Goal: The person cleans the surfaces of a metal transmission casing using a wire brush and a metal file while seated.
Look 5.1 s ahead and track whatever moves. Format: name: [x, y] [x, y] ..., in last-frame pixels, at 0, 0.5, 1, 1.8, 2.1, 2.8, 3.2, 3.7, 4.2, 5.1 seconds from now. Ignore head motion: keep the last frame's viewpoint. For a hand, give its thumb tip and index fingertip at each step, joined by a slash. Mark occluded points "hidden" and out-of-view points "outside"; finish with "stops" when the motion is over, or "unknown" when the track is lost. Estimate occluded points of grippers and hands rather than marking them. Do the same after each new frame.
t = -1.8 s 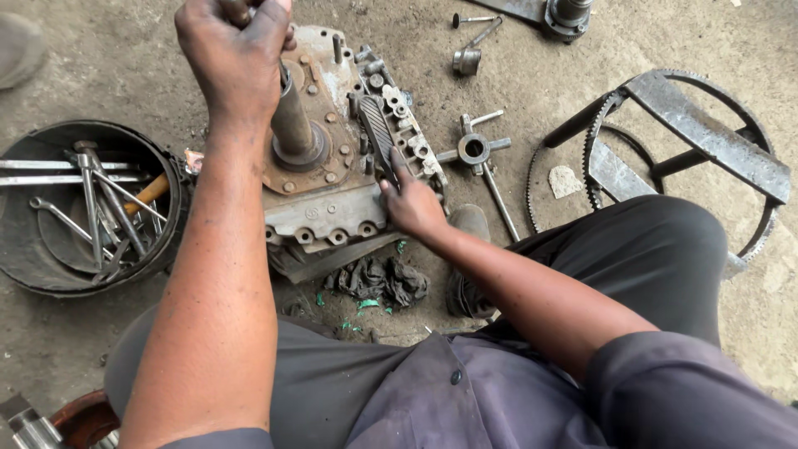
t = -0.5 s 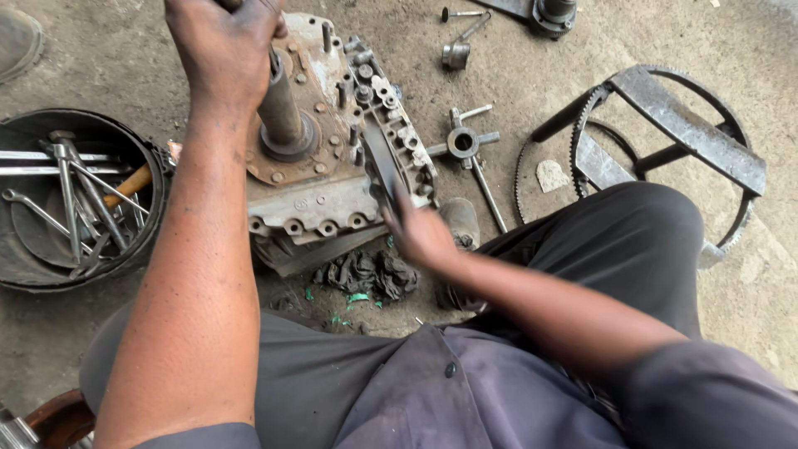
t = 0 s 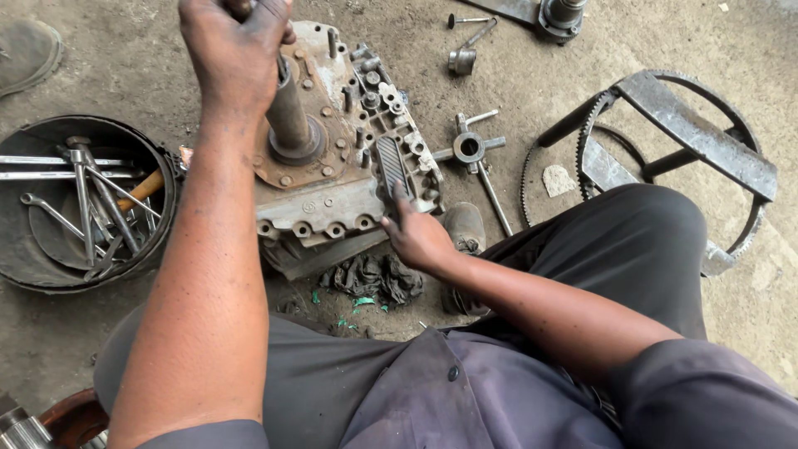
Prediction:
black wire brush: [393, 175] [385, 154] [385, 159] [392, 184] [384, 140] [401, 201] [398, 192] [396, 202] [401, 208] [386, 130]
metal transmission casing with splined shaft: [322, 152] [326, 150] [325, 143] [325, 146] [323, 148] [320, 148] [316, 146] [316, 147] [320, 145] [334, 138]
left hand: outside/[277, 7] outside/[260, 12] outside/[269, 2] outside/[266, 12] outside/[263, 8] outside/[270, 3] outside outside/[277, 0] outside/[276, 2] outside
right hand: [386, 221]/[406, 177] [384, 219]/[397, 171] [386, 219]/[396, 170] [398, 235]/[403, 190] [389, 201]/[395, 151] [399, 257]/[407, 206] [397, 250]/[403, 200] [407, 259]/[401, 203] [411, 270]/[408, 211] [405, 195]/[410, 140]

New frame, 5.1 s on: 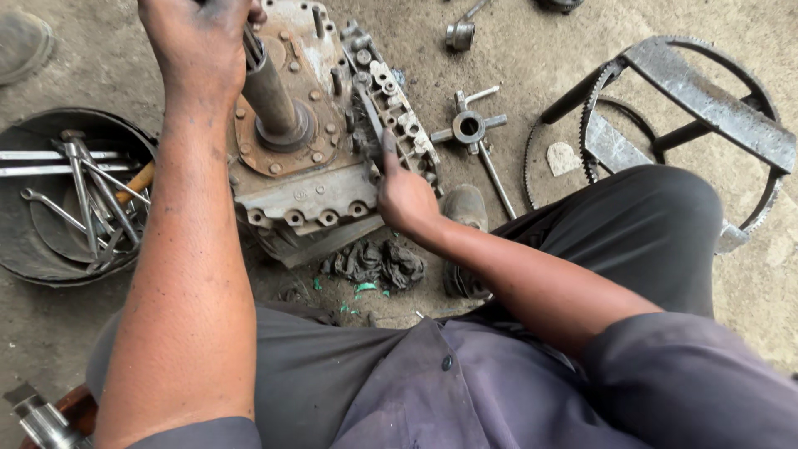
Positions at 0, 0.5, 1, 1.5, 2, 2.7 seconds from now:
black wire brush: [373, 125] [372, 150] [375, 160] [406, 165] [363, 121] [381, 195]
right hand: [396, 190]/[398, 134] [398, 206]/[401, 149] [397, 213]/[401, 151] [416, 231]/[427, 181] [389, 179]/[390, 119] [409, 247]/[404, 189]

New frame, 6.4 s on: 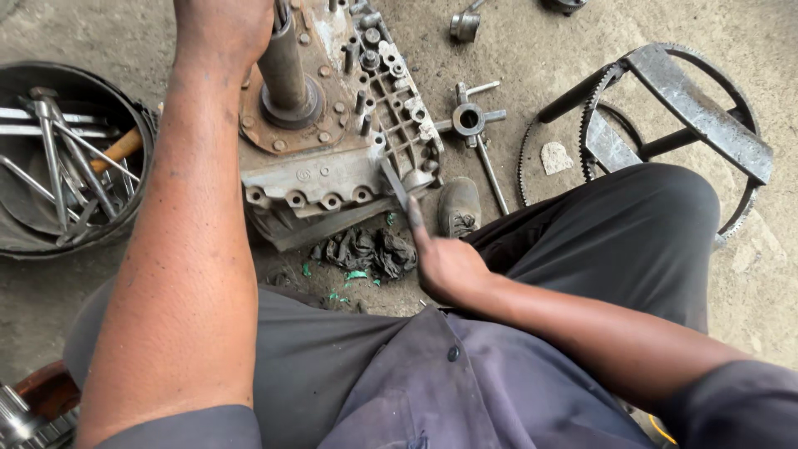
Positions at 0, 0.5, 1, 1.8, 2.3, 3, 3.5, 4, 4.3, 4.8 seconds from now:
black wire brush: [397, 191] [388, 184] [405, 142] [358, 53] [330, 57] outside [371, 2] [369, 129] [353, 37] [359, 42]
metal transmission casing with splined shaft: hidden hidden hidden [313, 117] [307, 123] [302, 161] [295, 144] stops
right hand: [423, 241]/[417, 184] [414, 232]/[410, 171] [416, 202]/[430, 144] [348, 113]/[378, 75] [355, 121]/[369, 75] [323, 61]/outside [383, 41]/[386, 14] [393, 159]/[387, 124] [377, 75]/[380, 53] [382, 85]/[386, 63]

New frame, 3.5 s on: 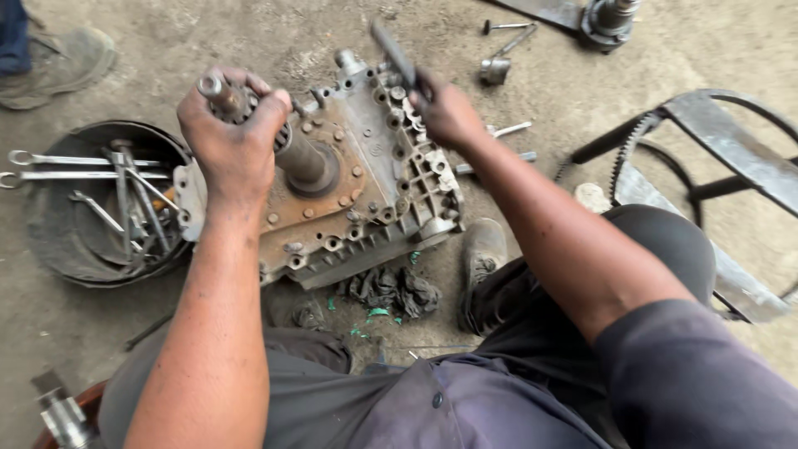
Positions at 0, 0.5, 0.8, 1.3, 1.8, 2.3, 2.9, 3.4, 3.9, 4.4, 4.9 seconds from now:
black wire brush: [399, 60] [389, 183] [381, 91] [387, 97] [382, 111] [393, 110] [417, 144] [419, 179] [393, 175] [451, 112] [442, 124]
left hand: [276, 92]/[259, 95] [264, 87]/[252, 97] [273, 94]/[259, 104] [272, 93]/[257, 103] [274, 94]/[261, 102] [271, 96]/[258, 103] [268, 88]/[250, 91] [268, 88]/[255, 92] [271, 89]/[254, 91] [299, 81]/[267, 79] [3, 199]/outside
right hand: [408, 96]/[414, 69] [408, 215]/[405, 180] [401, 129]/[406, 105] [404, 140]/[411, 116] [406, 151]/[409, 131] [424, 154]/[423, 132] [434, 176]/[435, 145] [432, 202]/[440, 180] [407, 190]/[413, 170] [455, 161]/[477, 123] [430, 175]/[446, 146]

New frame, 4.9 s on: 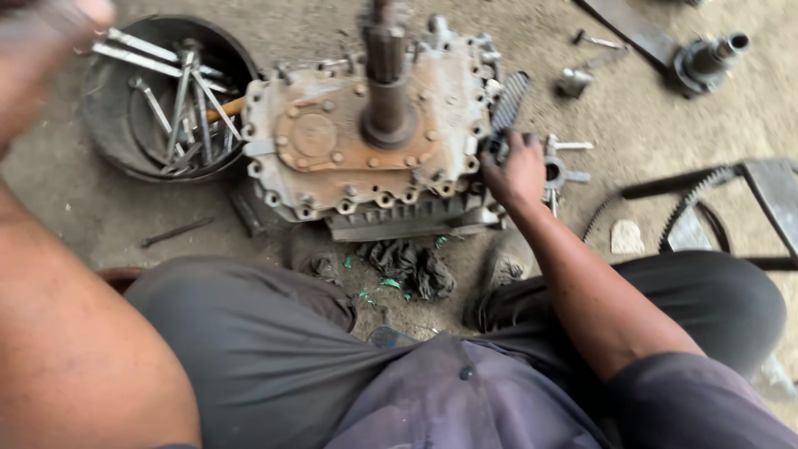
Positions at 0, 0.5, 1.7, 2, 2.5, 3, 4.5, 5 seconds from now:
black wire brush: [506, 110] [520, 111] [482, 104] stops
metal transmission casing with splined shaft: [372, 140] [372, 140] [372, 140] [372, 140] [365, 124] [365, 125] hidden [351, 138]
left hand: [125, 41]/[82, 2] [181, 173]/[175, 151] [411, 14]/outside outside outside/[375, 4] outside/[371, 9] unknown
right hand: [482, 155]/[505, 132] [500, 154]/[519, 135] [469, 138]/[472, 140] [470, 148]/[473, 154] [463, 153]/[462, 158] [470, 147]/[468, 153] [459, 154]/[468, 161] [454, 159]/[461, 163]

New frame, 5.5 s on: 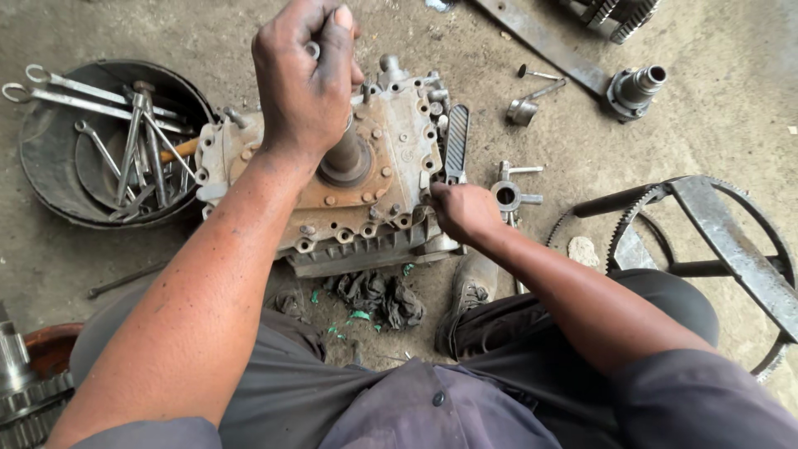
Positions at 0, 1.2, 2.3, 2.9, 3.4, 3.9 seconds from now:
right hand: [429, 192]/[440, 196] [424, 194]/[436, 199] [457, 184]/[453, 184] [443, 200]/[446, 213] [436, 187]/[439, 188] [436, 185]/[438, 192]

